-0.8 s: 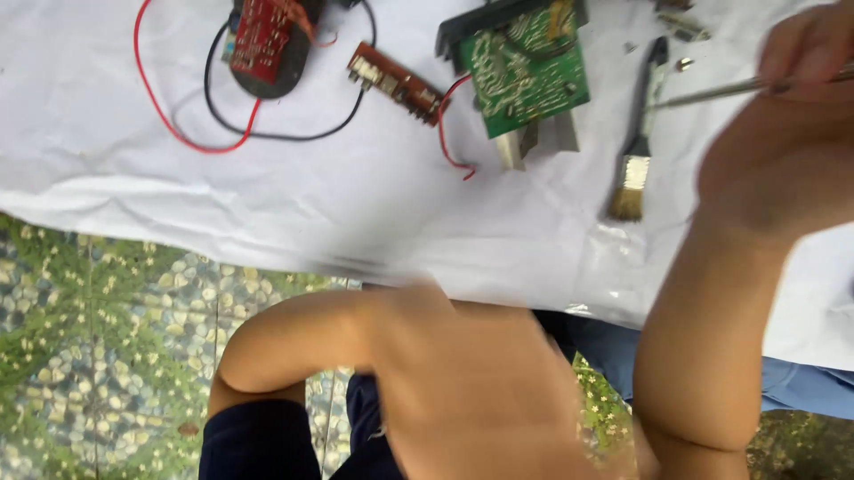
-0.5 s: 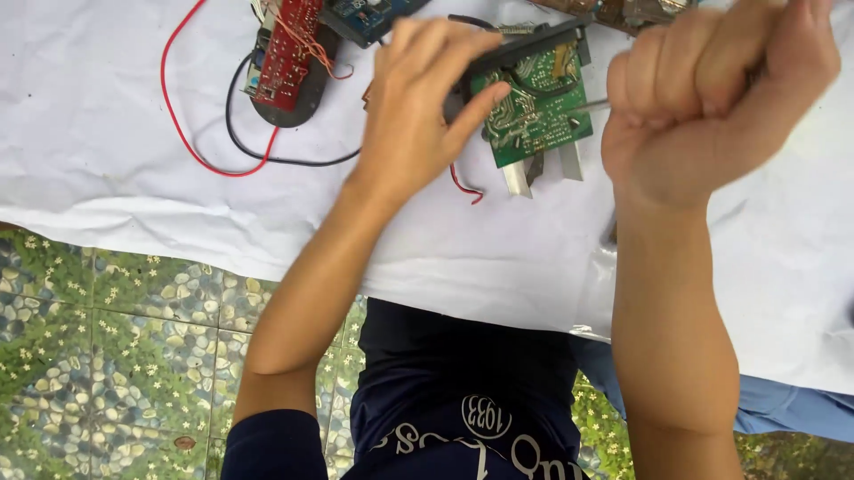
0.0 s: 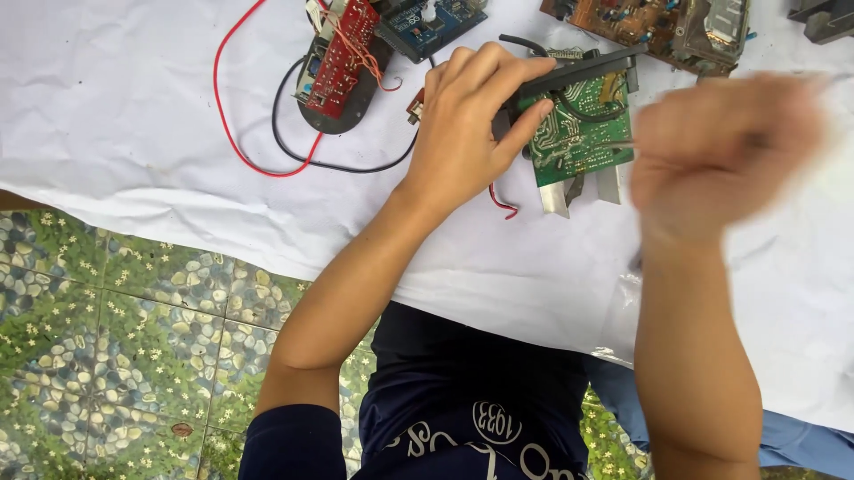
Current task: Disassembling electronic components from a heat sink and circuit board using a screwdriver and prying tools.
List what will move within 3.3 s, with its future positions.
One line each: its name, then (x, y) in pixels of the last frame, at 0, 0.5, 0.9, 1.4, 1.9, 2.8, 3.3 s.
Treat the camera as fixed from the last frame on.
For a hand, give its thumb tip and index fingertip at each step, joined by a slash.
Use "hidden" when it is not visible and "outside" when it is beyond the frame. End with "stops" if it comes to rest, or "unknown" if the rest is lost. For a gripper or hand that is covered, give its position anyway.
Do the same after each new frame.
screwdriver with thin metal shaft: (631, 145) (641, 149) (648, 152) (657, 142) (667, 131) (791, 108) hidden
right hand: (799, 83)/(730, 160) (807, 85)/(733, 157) (837, 91)/(758, 170) (842, 82)/(741, 157) outside/(775, 131) outside unknown

